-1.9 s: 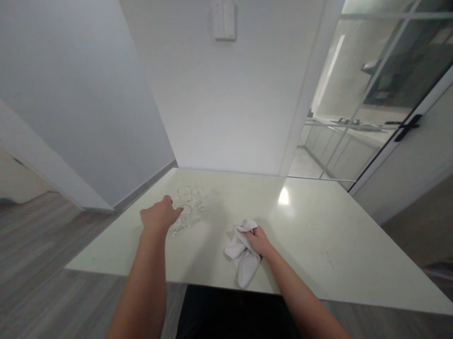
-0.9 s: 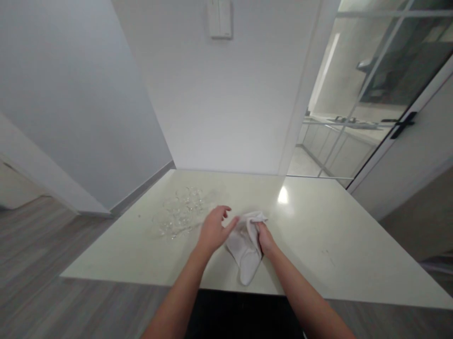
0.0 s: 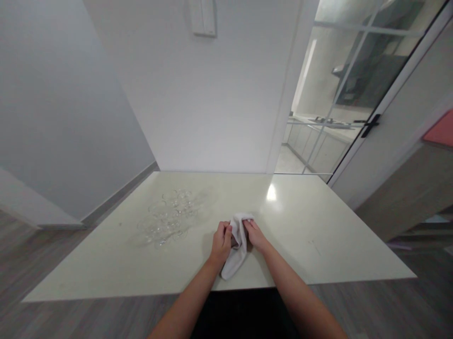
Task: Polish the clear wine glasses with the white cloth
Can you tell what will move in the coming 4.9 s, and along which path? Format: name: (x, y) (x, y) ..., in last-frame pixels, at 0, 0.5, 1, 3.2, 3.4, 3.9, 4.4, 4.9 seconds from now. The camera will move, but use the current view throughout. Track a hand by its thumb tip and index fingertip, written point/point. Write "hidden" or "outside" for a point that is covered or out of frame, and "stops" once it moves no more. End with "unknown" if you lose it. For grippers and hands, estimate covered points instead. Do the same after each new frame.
white cloth: (237, 245) (238, 242) (239, 237) (249, 230) (243, 226) (244, 236) (243, 236) (240, 240)
clear wine glass: (232, 235) hidden hidden (240, 221) (237, 224) (234, 231) stops
left hand: (230, 227)/(231, 231) (234, 228)/(233, 229) (245, 237)/(238, 223) (247, 227)/(244, 211) (241, 227)/(246, 212) (235, 235)/(235, 235) (231, 227)/(230, 233) (229, 226)/(227, 228)

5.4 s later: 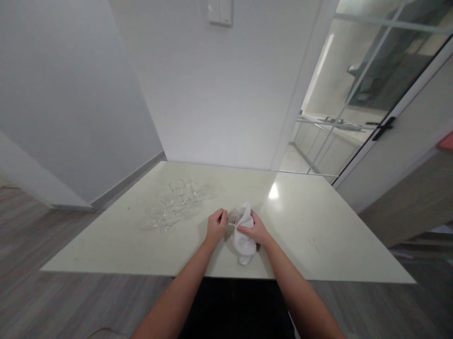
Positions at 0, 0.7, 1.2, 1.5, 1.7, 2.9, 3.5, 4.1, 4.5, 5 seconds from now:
white cloth: (244, 235) (244, 234) (245, 234) (245, 231) (242, 233) (246, 236) (249, 238) (247, 238) (246, 231) (247, 218)
clear wine glass: (234, 224) (233, 221) (233, 222) (233, 221) (237, 219) (237, 217) (238, 222) (236, 220) (237, 215) (248, 207)
left hand: (227, 213)/(227, 222) (228, 211)/(229, 218) (228, 212)/(231, 219) (226, 211)/(229, 215) (225, 212)/(228, 215) (219, 213)/(223, 214) (221, 216)/(225, 218) (218, 216)/(221, 218) (223, 214)/(226, 217) (247, 225)/(249, 225)
right hand: (239, 229)/(242, 214) (239, 226)/(245, 212) (239, 228)/(247, 209) (249, 215)/(245, 213) (251, 212)/(247, 211) (251, 212)/(243, 215) (245, 223)/(241, 224) (249, 215)/(244, 221) (250, 213)/(247, 214) (248, 214)/(248, 211)

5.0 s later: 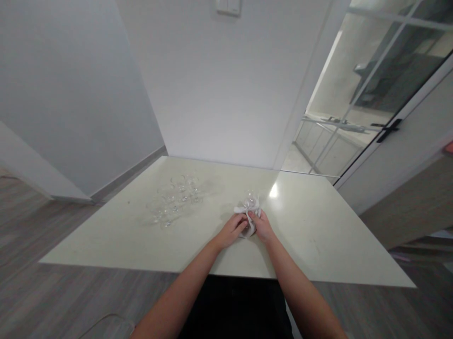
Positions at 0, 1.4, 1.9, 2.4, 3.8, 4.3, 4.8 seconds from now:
clear wine glass: (249, 205) (233, 211) (233, 207) (228, 206) (282, 194) stops
left hand: (248, 224)/(250, 224) (237, 216)/(234, 204) (234, 211)/(230, 201) (222, 205)/(218, 198) (294, 193)/(287, 181) (294, 193)/(286, 182) (270, 200)/(265, 186)
right hand: (248, 213)/(248, 209) (239, 225)/(239, 220) (242, 219)/(241, 217) (254, 208)/(252, 205) unknown

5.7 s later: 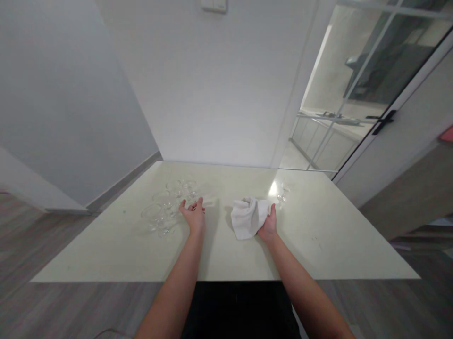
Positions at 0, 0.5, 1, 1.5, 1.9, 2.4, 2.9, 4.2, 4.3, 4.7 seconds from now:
white cloth: (248, 217) (247, 217) (241, 210) (242, 218) (254, 200) (241, 207) (242, 209) (247, 201) (247, 200) (249, 219)
clear wine glass: (192, 197) (193, 194) (227, 197) (245, 205) (243, 214) (236, 216) (235, 215) (233, 206) (234, 211) (240, 213)
left hand: (201, 198)/(186, 200) (202, 195)/(193, 195) (230, 204)/(227, 198) (238, 220)/(240, 206) (241, 220)/(236, 209) (239, 220)/(233, 217) (239, 220)/(233, 219) (233, 212)/(232, 204) (235, 215)/(235, 205) (243, 222)/(241, 213)
right hand: (272, 203)/(252, 201) (265, 205)/(253, 202) (252, 204)/(244, 201) (241, 213)/(244, 206) (252, 212)/(247, 203) (244, 212)/(240, 204) (239, 217)/(242, 206) (238, 213)/(237, 202) (240, 211)/(239, 200) (246, 206)/(245, 205)

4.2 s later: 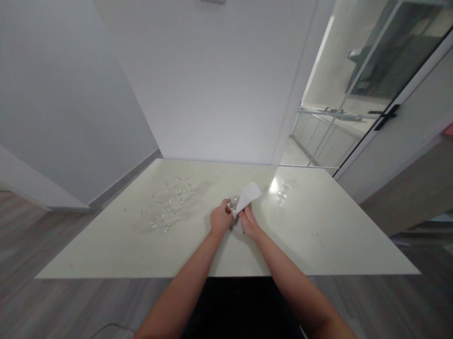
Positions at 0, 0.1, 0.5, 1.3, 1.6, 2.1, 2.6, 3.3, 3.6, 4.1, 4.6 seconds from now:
white cloth: (247, 199) (247, 198) (249, 217) (251, 206) (249, 214) (255, 225) stops
clear wine glass: (234, 204) (234, 209) (240, 211) (239, 204) (240, 208) (242, 219) stops
left hand: (234, 210)/(232, 202) (235, 213)/(235, 203) (243, 220)/(241, 211) (240, 211)/(235, 205) (240, 215)/(235, 205) (244, 228)/(243, 213) stops
right hand: (239, 210)/(237, 200) (240, 209)/(240, 198) (246, 204)/(245, 203) (255, 199)/(251, 196) (250, 203)/(247, 200) (245, 225)/(242, 219) (244, 219)/(242, 215) (245, 220)/(243, 216) (243, 223)/(243, 216) (245, 221)/(243, 218) (246, 219)/(244, 216)

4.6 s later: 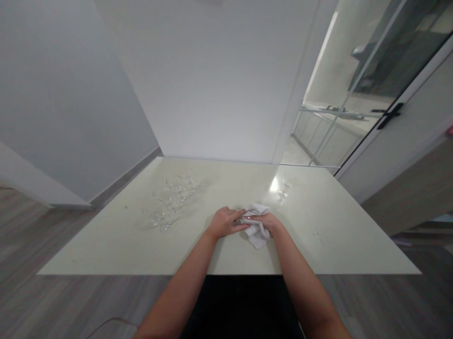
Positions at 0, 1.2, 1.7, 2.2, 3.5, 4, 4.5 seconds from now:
white cloth: (257, 226) (252, 204) (248, 214) (243, 225) (242, 230) (241, 231) (243, 218)
clear wine glass: (244, 218) (227, 195) (239, 200) (237, 204) (236, 205) (236, 201) (232, 201)
left hand: (247, 227)/(246, 212) (232, 200)/(230, 196) (243, 208)/(241, 200) (240, 208)/(237, 199) (238, 208)/(235, 197) (235, 202)/(232, 195) (228, 199)/(224, 190)
right hand: (246, 217)/(244, 215) (258, 198)/(256, 195) (240, 211)/(238, 204) (235, 217)/(232, 211) (233, 219)/(233, 215) (237, 212)/(235, 209) (247, 202)/(241, 202)

